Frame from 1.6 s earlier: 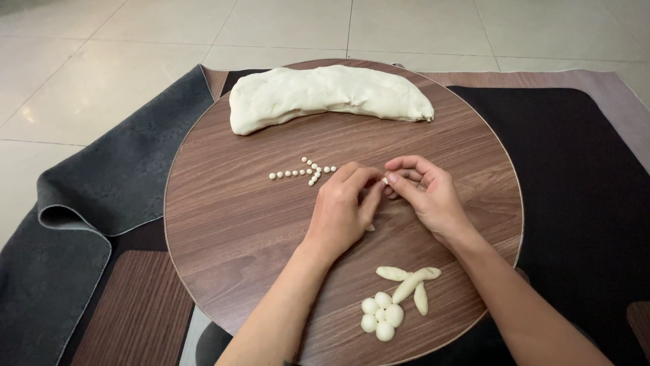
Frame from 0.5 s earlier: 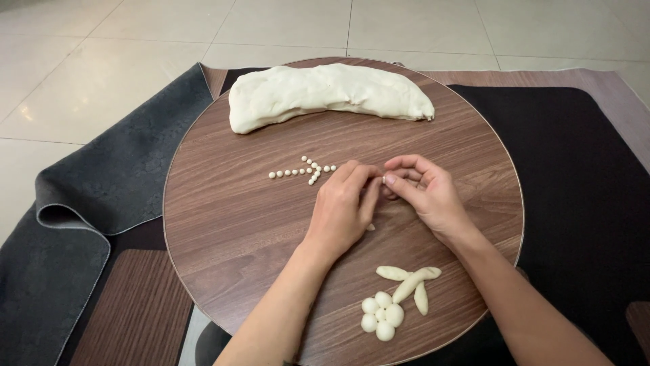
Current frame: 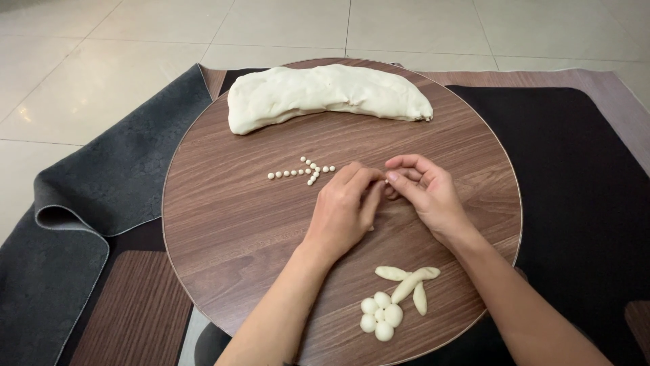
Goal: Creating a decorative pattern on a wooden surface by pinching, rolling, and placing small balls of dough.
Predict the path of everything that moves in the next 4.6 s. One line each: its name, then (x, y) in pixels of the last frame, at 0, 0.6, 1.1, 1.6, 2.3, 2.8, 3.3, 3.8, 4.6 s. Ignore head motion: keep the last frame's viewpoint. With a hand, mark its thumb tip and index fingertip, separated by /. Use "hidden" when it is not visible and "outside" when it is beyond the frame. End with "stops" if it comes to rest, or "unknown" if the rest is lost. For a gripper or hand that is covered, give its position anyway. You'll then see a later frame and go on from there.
right hand: (390, 175)/(389, 161) (389, 176)/(388, 160) (389, 176)/(387, 162) (388, 177)/(385, 163) (389, 176)/(388, 161) (388, 179)/(386, 162) (387, 179)/(387, 161) (390, 174)/(388, 162) (382, 187)/(385, 165)

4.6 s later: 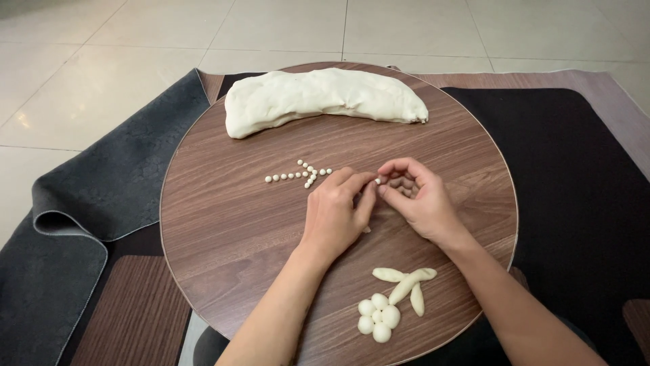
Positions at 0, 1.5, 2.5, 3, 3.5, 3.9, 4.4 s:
tiny dough ball: (378, 181) (334, 172) stops
left hand: (372, 186)/(374, 180) (248, 183)/(247, 171) stops
right hand: (379, 189)/(382, 167) (340, 177)/(337, 171) (343, 172)/(337, 169) stops

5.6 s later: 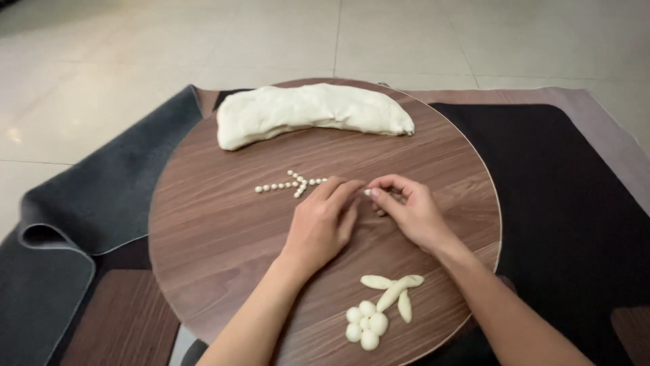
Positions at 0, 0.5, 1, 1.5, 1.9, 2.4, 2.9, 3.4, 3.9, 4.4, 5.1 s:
left hand: (354, 204)/(362, 186) (356, 200)/(356, 198) (355, 204)/(359, 198) (360, 206)/(363, 200) (358, 206)/(363, 200) (356, 205)/(362, 200) (356, 205)/(360, 193) (354, 207)/(361, 200) stops
right hand: (373, 191)/(368, 185) (363, 202)/(360, 193) stops

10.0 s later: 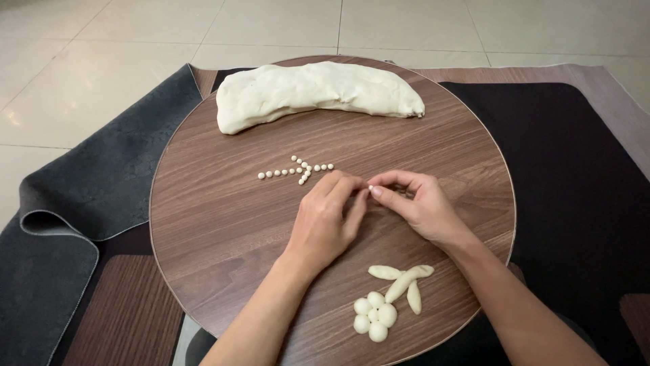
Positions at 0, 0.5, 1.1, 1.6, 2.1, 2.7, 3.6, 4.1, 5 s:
tiny dough ball: (371, 188) (372, 185) (370, 180) (340, 167) stops
left hand: (365, 194)/(367, 189) (361, 193)/(368, 186) (306, 165)/(313, 154) (248, 165)/(253, 154) (256, 166)/(260, 154) (257, 165)/(262, 157) stops
right hand: (370, 189)/(365, 182) (375, 186)/(370, 178) (370, 185)/(368, 173) (343, 169)/(340, 162) (345, 171)/(341, 164) (342, 167)/(339, 165) (345, 165)/(341, 164) (345, 166)/(341, 162) (352, 155)/(346, 155)

